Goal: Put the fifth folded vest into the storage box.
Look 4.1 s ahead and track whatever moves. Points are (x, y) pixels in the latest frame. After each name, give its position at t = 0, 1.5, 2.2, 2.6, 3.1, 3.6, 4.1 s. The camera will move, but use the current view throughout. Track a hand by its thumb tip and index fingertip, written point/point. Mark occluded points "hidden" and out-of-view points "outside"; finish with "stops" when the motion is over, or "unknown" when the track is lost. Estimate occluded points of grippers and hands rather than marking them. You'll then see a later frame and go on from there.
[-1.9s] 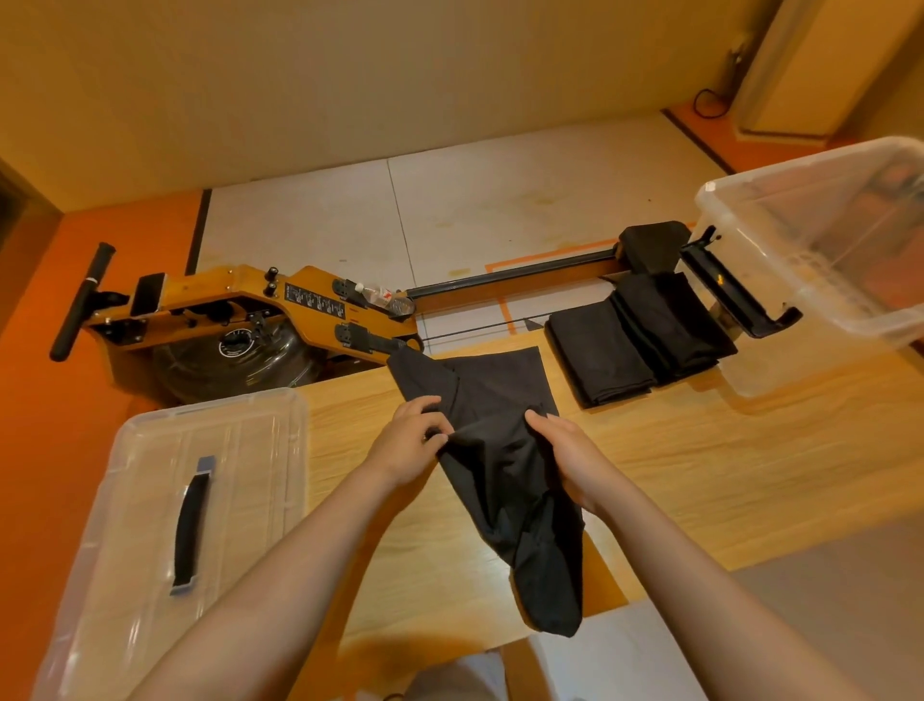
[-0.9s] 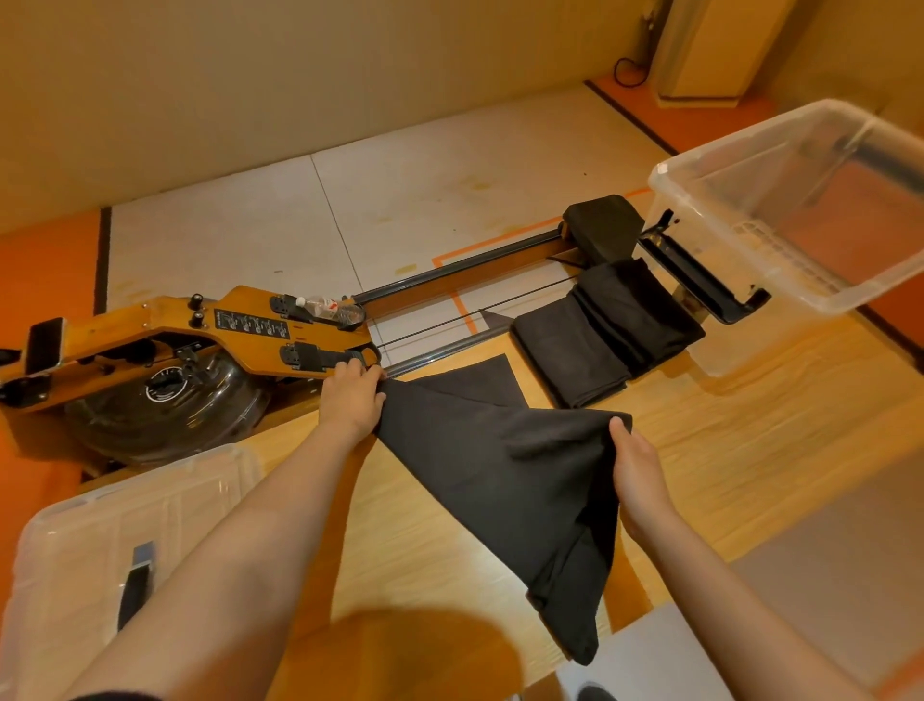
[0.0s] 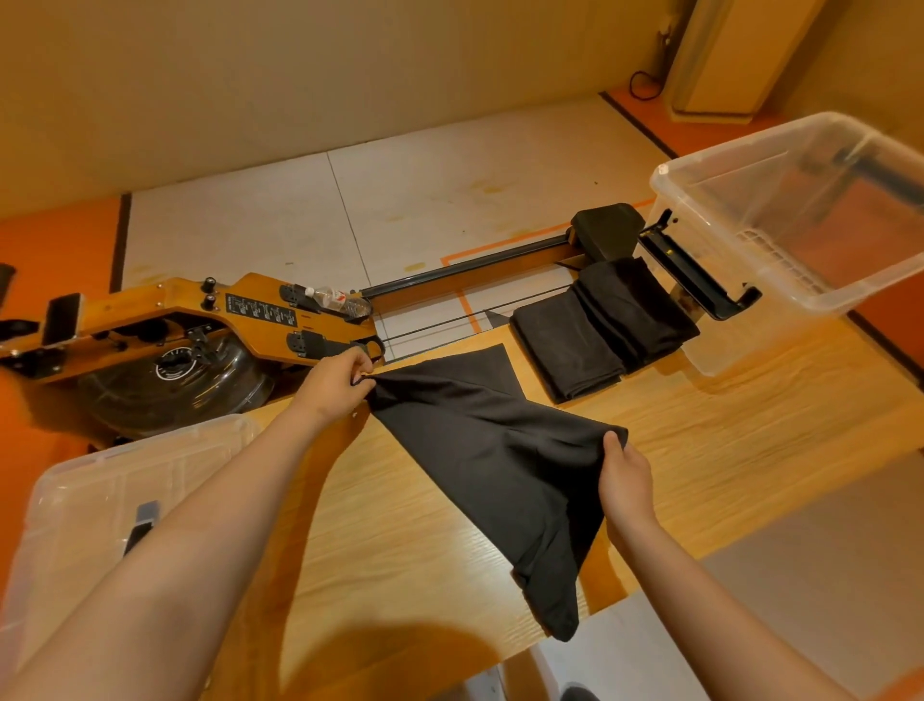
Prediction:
black vest: (508, 463) (524, 502) (510, 550) (559, 603) (460, 528) (413, 447) (422, 458)
left hand: (372, 378)/(370, 372) (91, 471)/(98, 488) (42, 642)/(65, 647) (19, 695)/outside (224, 443)/(223, 465) (256, 367)/(253, 371) (427, 477)/(388, 464)
right hand: (607, 431)/(592, 428) (800, 224)/(745, 270) (787, 265)/(731, 284) (789, 275)/(759, 312) (568, 312)/(548, 330) (493, 309)/(495, 333) (517, 345)/(514, 365)

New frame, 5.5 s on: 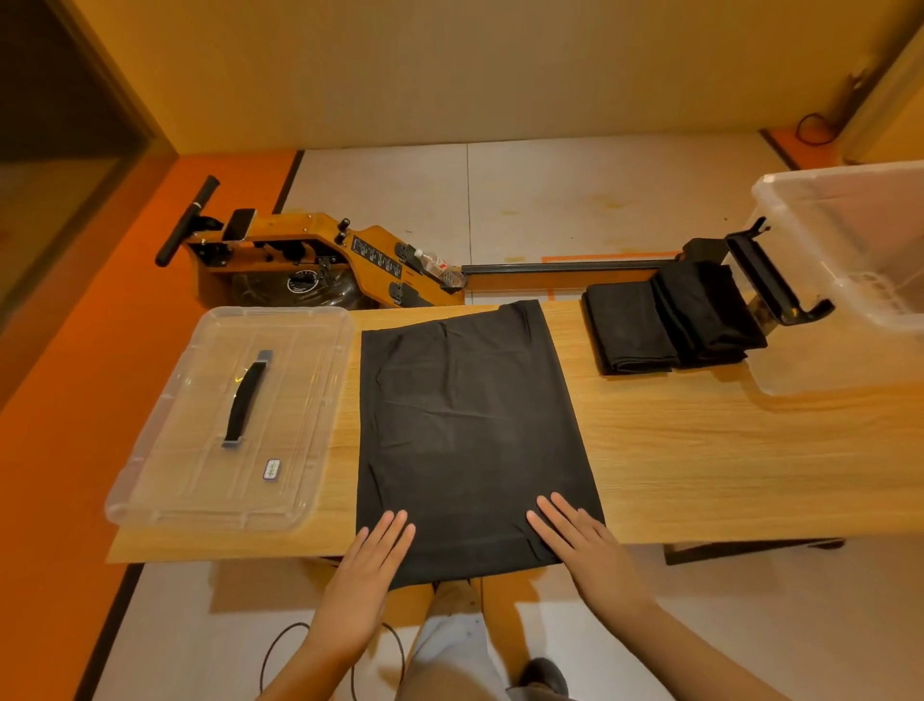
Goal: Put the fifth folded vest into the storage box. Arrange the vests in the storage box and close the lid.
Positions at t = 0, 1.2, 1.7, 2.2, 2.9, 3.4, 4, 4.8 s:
black vest: (469, 441) (470, 452) (472, 424) (476, 422) (464, 416) (478, 451) (502, 459) (514, 412)
left hand: (351, 621)/(406, 533) (352, 444)/(367, 439) (376, 375)/(373, 384) (466, 423)/(444, 398) (499, 529)/(472, 479) (455, 600)/(480, 523) (435, 502)/(443, 497) (363, 276)/(387, 311)
right hand: (595, 591)/(533, 500) (569, 415)/(554, 418) (562, 361)/(561, 365) (514, 396)/(512, 375) (502, 491)/(506, 448) (570, 560)/(530, 486) (584, 510)/(568, 495) (618, 280)/(593, 280)

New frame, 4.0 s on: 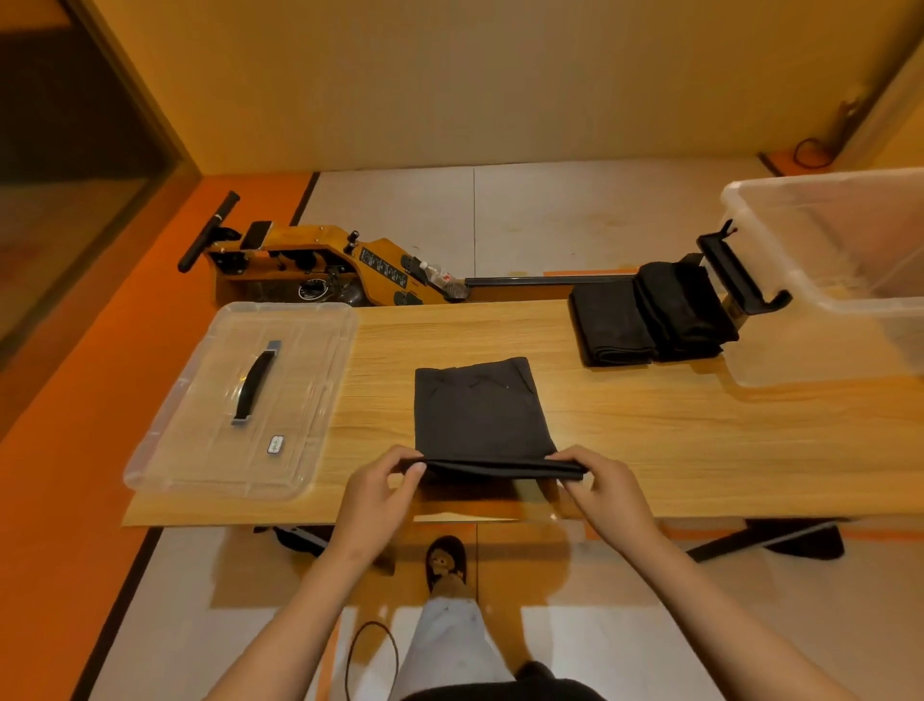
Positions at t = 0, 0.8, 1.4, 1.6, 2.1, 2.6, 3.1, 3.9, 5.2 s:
black vest: (484, 426) (483, 363) (457, 262) (453, 210) (445, 333) (462, 374) (455, 326) (459, 354) (449, 364)
left hand: (420, 463)/(428, 459) (355, 243)/(376, 274) (379, 166)/(391, 197) (369, 146)/(383, 177) (359, 232)/(372, 264) (405, 286)/(405, 300) (407, 247)/(412, 259) (413, 385)/(419, 381) (434, 363)/(427, 348)
right hand: (558, 475)/(544, 461) (570, 247)/(551, 249) (540, 184)/(521, 193) (535, 158)/(516, 168) (519, 242)/(513, 261) (514, 287)/(502, 297) (505, 246)/(497, 253) (523, 391)/(510, 376) (462, 363)/(463, 351)

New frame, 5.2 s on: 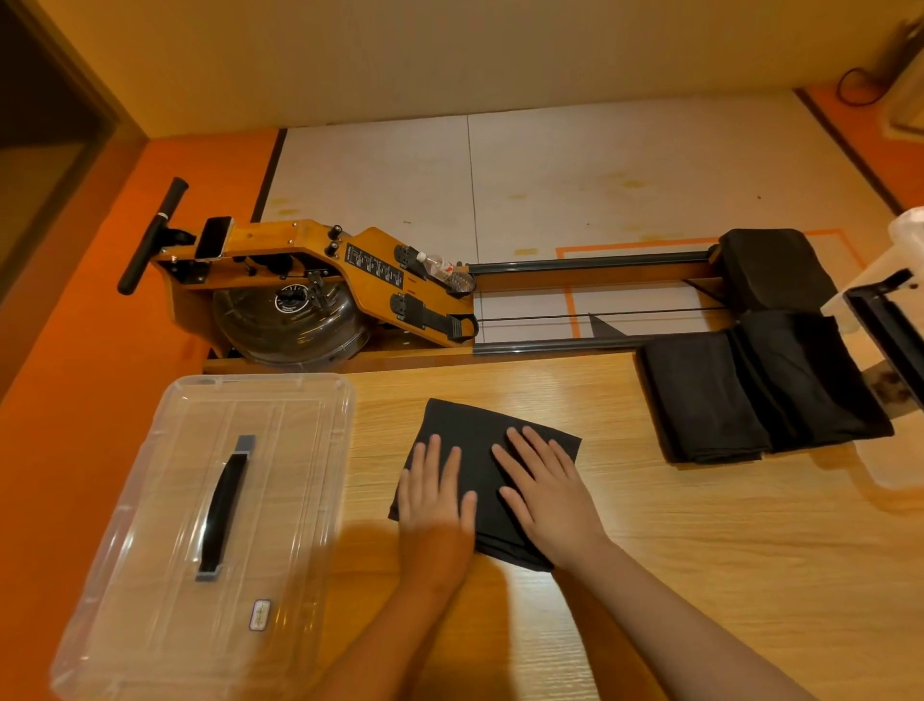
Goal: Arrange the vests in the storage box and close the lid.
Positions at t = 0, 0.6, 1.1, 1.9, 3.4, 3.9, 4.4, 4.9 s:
black vest: (487, 477) (468, 515) (511, 592) (519, 638) (506, 603) (509, 601) (523, 605) (562, 669)
left hand: (468, 484)/(455, 449) (491, 545)/(481, 491) (540, 639)/(515, 565) outside/(489, 696) (504, 584)/(488, 538) (494, 594)/(481, 544) (508, 618)/(490, 557) (540, 663)/(530, 642)
right hand: (507, 480)/(503, 449) (500, 545)/(505, 502) (560, 615)/(546, 555) outside (514, 591)/(509, 541) (532, 588)/(532, 545) (552, 615)/(548, 574) (604, 652)/(608, 642)

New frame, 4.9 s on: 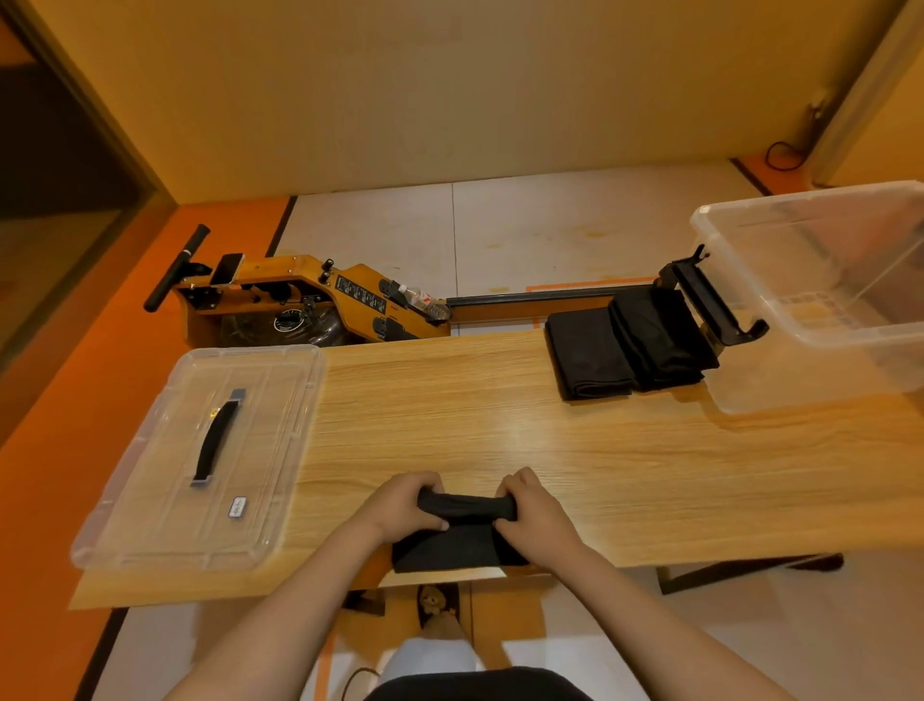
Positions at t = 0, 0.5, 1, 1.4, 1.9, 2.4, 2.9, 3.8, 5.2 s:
black vest: (465, 530) (625, 450) (629, 242) (631, 262) (681, 213) (644, 252) (629, 262) (646, 226) (646, 226)
stack of folded black vests: (661, 337) (661, 337) (661, 337) (661, 337) (661, 337) (661, 337) (661, 337) (647, 331) (640, 372)
left hand: (449, 527)/(442, 510) (512, 392)/(510, 377) (592, 283)/(592, 270) (612, 316)/(611, 303) (592, 307)/(575, 280) (587, 341)/(573, 317) (572, 356)/(563, 324) (643, 334)/(605, 326) (627, 368)/(601, 348)
right hand: (497, 516)/(497, 504) (588, 449)/(595, 447) (620, 356)/(619, 350) (620, 378)/(626, 377) (618, 363)/(618, 345) (590, 365)/(590, 347) (579, 376)/(576, 360) (648, 342)/(667, 314) (641, 388)/(673, 370)

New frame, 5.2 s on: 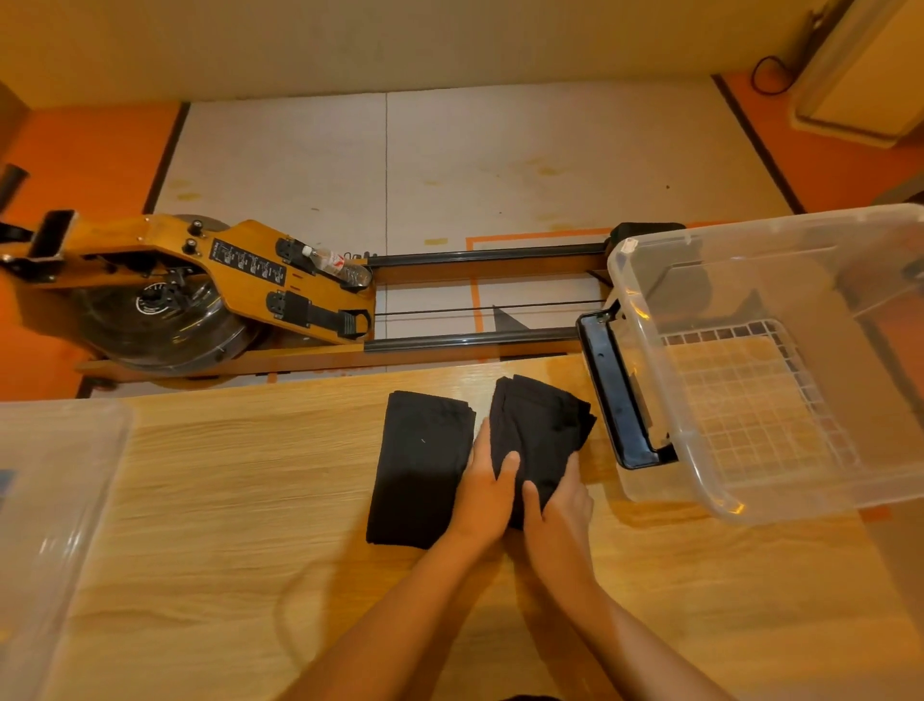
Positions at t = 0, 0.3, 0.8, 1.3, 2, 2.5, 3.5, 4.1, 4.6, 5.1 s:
stack of folded black vests: (534, 441) (529, 457) (522, 477) (508, 506) (494, 531) (472, 538) (800, 393) (781, 349) (755, 374) (762, 378)
left hand: (512, 451)/(488, 412) (518, 462)/(478, 417) (503, 481)/(486, 444) (485, 496)/(411, 448) (484, 523)/(459, 523) (457, 546)/(467, 545) (838, 330)/(723, 292) (764, 303)/(729, 317) (751, 323)/(707, 345) (718, 328)/(697, 352)
right hand: (526, 481)/(570, 449) (539, 422)/(584, 381) (547, 426)/(558, 443) (535, 491)/(593, 444) (495, 537)/(512, 545) (469, 551)/(480, 502) (860, 400)/(799, 335) (816, 328)/(783, 331) (764, 359)/(751, 344) (744, 367)/(744, 298)

